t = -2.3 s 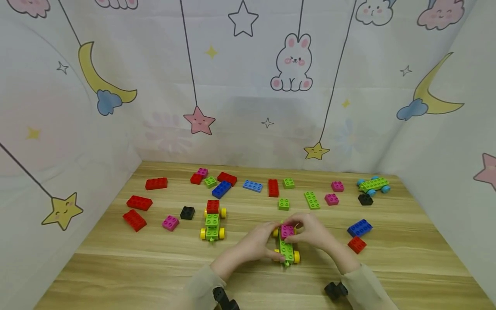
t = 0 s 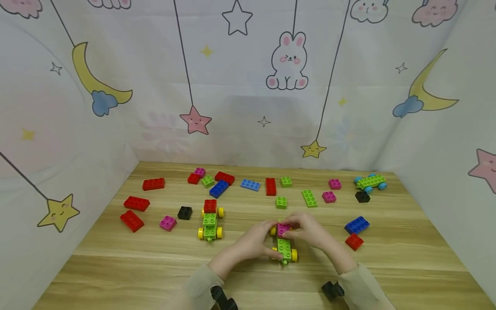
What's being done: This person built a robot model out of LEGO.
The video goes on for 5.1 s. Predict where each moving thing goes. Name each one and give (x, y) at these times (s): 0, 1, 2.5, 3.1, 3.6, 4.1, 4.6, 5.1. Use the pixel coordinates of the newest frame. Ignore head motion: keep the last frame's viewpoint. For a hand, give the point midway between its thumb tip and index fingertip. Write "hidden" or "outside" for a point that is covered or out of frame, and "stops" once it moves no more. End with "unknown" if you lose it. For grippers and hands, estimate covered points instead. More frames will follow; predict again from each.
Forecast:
right hand: (276, 227) (276, 228) (303, 192) (304, 193) (303, 196) (301, 197) (301, 197) (299, 193)

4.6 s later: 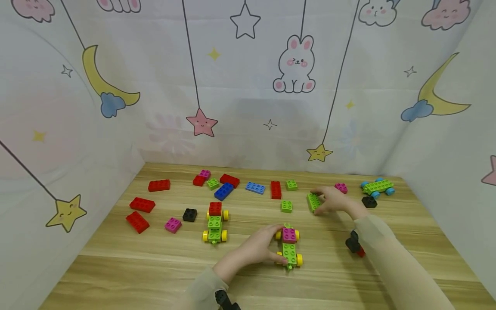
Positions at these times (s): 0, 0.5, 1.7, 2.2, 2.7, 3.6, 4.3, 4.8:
lime green rectangular plate: (315, 202) (314, 198) (296, 225) (293, 233) (292, 237) stops
right hand: (306, 201) (305, 197) (286, 223) (283, 233) stops

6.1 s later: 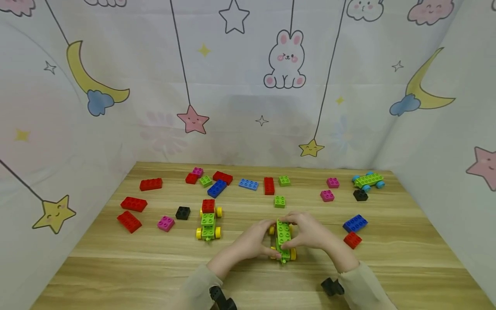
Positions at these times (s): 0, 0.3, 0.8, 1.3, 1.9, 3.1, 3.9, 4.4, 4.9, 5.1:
right hand: (275, 232) (275, 232) (275, 232) (275, 233) (275, 232) (297, 218) (336, 224) (346, 235) (345, 239) (346, 239)

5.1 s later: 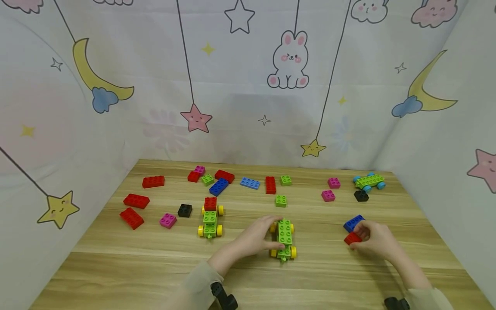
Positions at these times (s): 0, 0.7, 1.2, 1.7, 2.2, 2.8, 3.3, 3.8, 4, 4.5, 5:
red square brick: (353, 239) (347, 234) (331, 224) (313, 215) (294, 216) (286, 220) stops
right hand: (346, 239) (340, 234) (323, 221) (306, 214) (288, 215) (281, 220) stops

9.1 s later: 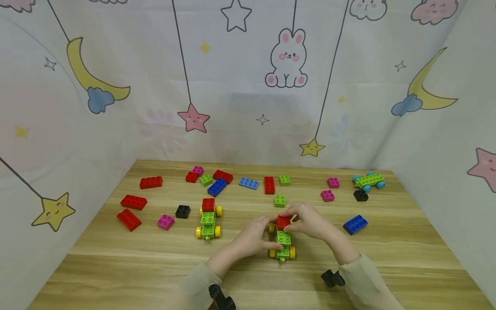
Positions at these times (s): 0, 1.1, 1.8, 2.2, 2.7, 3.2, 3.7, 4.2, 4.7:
green toy car base with yellow wheels: (282, 244) (282, 243) (286, 243) (295, 238) (308, 232) (317, 227) stops
lime green rectangular plate: (284, 233) (284, 233) (288, 233) (296, 228) (310, 221) (319, 216) stops
red square brick: (284, 222) (284, 221) (287, 222) (295, 216) (309, 210) (317, 205) stops
left hand: (276, 230) (276, 230) (279, 229) (288, 223) (301, 218) (310, 212) (310, 214) (311, 214) (304, 213)
right hand: (277, 220) (275, 220) (278, 219) (286, 214) (299, 208) (308, 202) (308, 204) (309, 204) (307, 200)

